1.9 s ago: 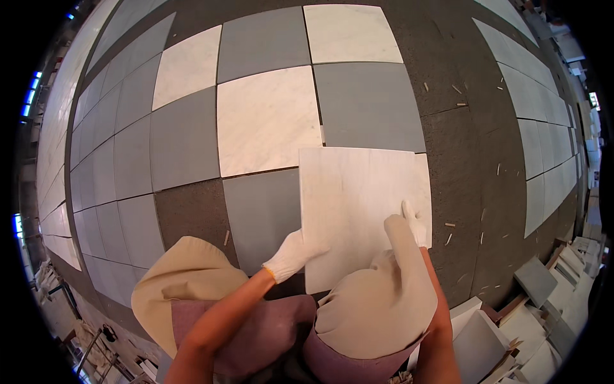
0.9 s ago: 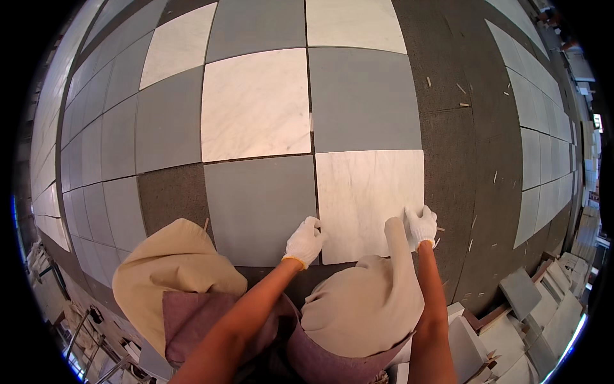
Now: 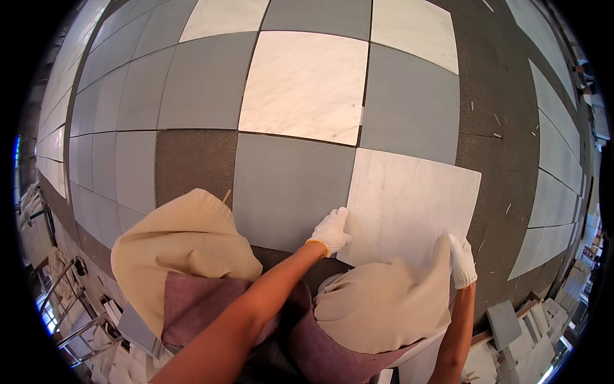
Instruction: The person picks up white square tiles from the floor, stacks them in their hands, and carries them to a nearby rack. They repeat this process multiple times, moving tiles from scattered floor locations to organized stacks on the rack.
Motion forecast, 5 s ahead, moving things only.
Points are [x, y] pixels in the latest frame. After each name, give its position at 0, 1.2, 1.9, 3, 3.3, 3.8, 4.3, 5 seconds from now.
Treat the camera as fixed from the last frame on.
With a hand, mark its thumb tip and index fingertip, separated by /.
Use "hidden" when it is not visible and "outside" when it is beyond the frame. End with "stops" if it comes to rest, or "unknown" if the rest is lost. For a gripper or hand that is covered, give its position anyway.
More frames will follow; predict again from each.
stack of white marble tiles: [408, 211] [420, 232] [449, 226] [470, 201] [458, 197] [438, 211] [437, 241] [429, 245]
left hand: [349, 237]/[344, 218] [379, 218]/[371, 193] [404, 215]/[409, 208] [320, 164]/[322, 139] [262, 83]/[266, 66] [255, 50]/[261, 34] [296, 52]/[293, 41] [321, 55]/[316, 41]
right hand: [449, 235]/[447, 230] [445, 283]/[451, 272] [489, 234]/[492, 225] [467, 210]/[489, 198] [480, 204]/[491, 199] [499, 218]/[500, 212] [473, 262]/[485, 260] [468, 268]/[477, 270]

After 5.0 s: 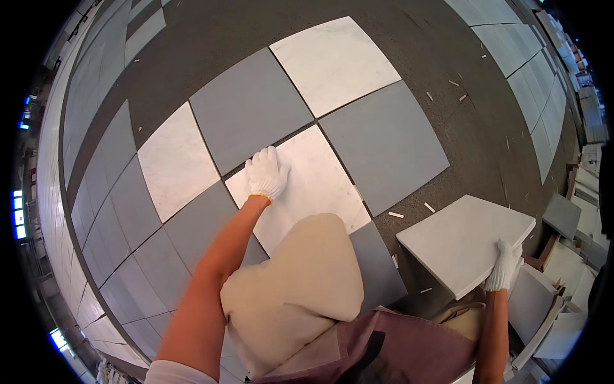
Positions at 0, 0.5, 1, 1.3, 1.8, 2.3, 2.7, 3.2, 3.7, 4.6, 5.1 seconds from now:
stack of white marble tiles: [465, 242] [466, 244] [468, 241] [474, 242] [477, 247] [481, 245] [485, 244] [468, 235] [467, 228] [473, 234] [468, 239]
white marble tile: [297, 190] [302, 187] [330, 232] [396, 231] [469, 210] [474, 209] hidden hidden hidden hidden hidden
left hand: [285, 164]/[271, 152] [283, 168]/[268, 163] [315, 249]/[308, 232] [401, 247]/[383, 225] [483, 219]/[473, 208] [494, 222]/[479, 212] [495, 239]/[481, 232] [315, 173]/[308, 171] [197, 156]/[188, 148] [178, 119]/[167, 124] [172, 123]/[161, 128]
right hand: [502, 241]/[510, 232] [498, 243]/[508, 238] [492, 238]/[506, 229] [495, 234]/[507, 229] [505, 237]/[509, 236] [508, 234]/[510, 234] [508, 230]/[510, 233] [496, 229]/[508, 218] [507, 219]/[506, 215] [515, 234]/[516, 228] [510, 238]/[511, 234]

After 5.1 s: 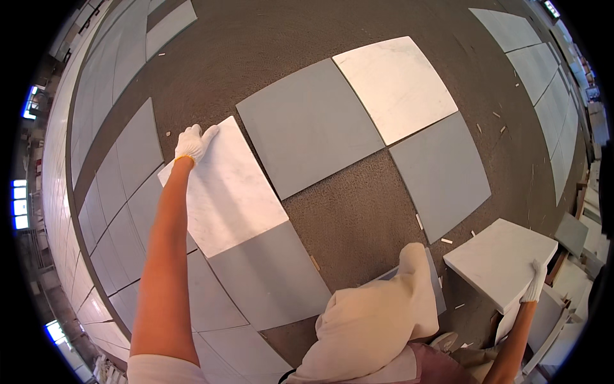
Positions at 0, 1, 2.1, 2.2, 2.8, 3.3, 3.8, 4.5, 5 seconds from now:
stack of white marble tiles: [500, 260] [503, 265] [518, 275] [521, 277] [517, 266] [516, 267] [513, 260] [516, 237] [511, 245]
white marble tile: [224, 188] [270, 270] [543, 262] [543, 260] hidden hidden hidden hidden hidden
left hand: [215, 131]/[197, 135] [240, 292]/[226, 266] [532, 257]/[525, 248] [532, 259]/[522, 251] [511, 265]/[504, 254] [522, 265]/[510, 256] [417, 101]/[402, 91] [363, 51]/[344, 52] [377, 43]/[352, 44]
right hand: [535, 260]/[536, 256] [525, 262]/[532, 254] [530, 264]/[533, 264] [534, 265]/[535, 265] [529, 263]/[530, 262] [526, 263]/[535, 260] [531, 268]/[536, 264] [534, 239]/[541, 241] [530, 252]/[538, 250]

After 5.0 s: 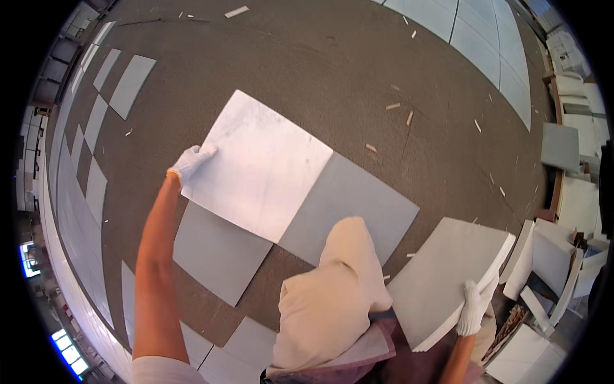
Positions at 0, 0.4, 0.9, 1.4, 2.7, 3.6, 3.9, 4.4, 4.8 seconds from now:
stack of white marble tiles: [447, 278] [452, 288] [467, 292] [465, 294] [454, 281] stops
white marble tile: [257, 165] [272, 184] [379, 239] [457, 267] hidden hidden hidden hidden hidden
left hand: [216, 149]/[206, 152] [233, 201]/[231, 189] [355, 264]/[340, 247] [450, 291]/[438, 278] [422, 324]/[412, 313] [413, 313]/[408, 313] [407, 310]/[404, 306] [408, 306]/[397, 302] [408, 306]/[401, 299]
right hand: [471, 284]/[492, 265] [473, 289]/[495, 269] [470, 289]/[496, 268] [470, 288]/[495, 267] [502, 246]/[486, 226] [485, 209]/[474, 222] [493, 232]/[484, 242] [489, 238]/[475, 240] [489, 236]/[474, 242]

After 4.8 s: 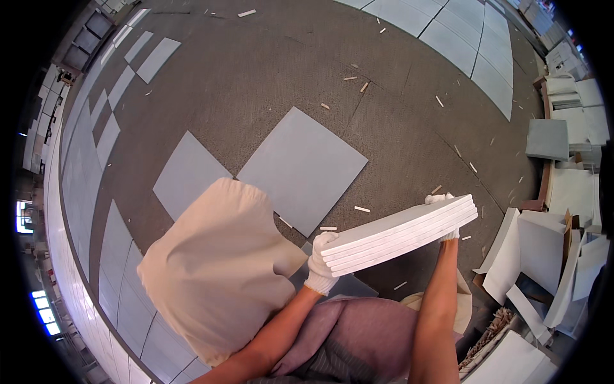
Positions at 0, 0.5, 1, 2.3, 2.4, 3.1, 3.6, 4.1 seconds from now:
stack of white marble tiles: [400, 234] [398, 229] [356, 247] hidden hidden hidden hidden hidden
left hand: [348, 250]/[337, 238] [357, 243]/[350, 219] [316, 262]/[285, 228] unknown
right hand: [450, 195]/[433, 201] [461, 225]/[452, 213] [437, 241]/[421, 235] unknown

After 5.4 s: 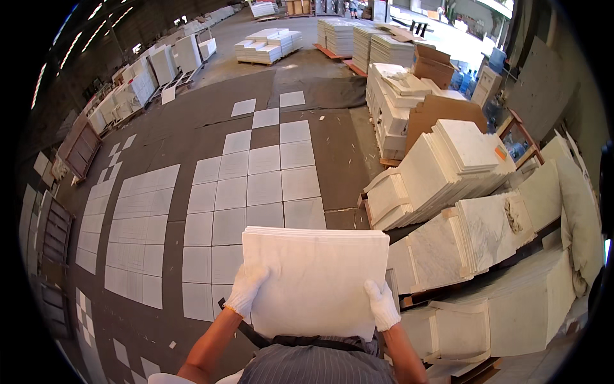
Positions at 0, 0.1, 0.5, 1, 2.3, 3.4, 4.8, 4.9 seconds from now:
stack of white marble tiles: [313, 283] [316, 264] [344, 203] [347, 140] [379, 81] [419, 112] [463, 142] [463, 142]
left hand: [266, 270]/[262, 264] [269, 255]/[266, 251] [302, 193]/[297, 192] [320, 123]/[313, 126] [367, 64]/[367, 70] [430, 98]/[427, 105] [462, 124]/[452, 132] [461, 124]/[451, 132]
right hand: [366, 282]/[365, 278] [371, 258]/[369, 259] [394, 204]/[391, 209] [383, 148]/[383, 155] [397, 87]/[395, 101] [421, 124]/[418, 136] [485, 155]/[476, 169] [485, 153]/[477, 167]

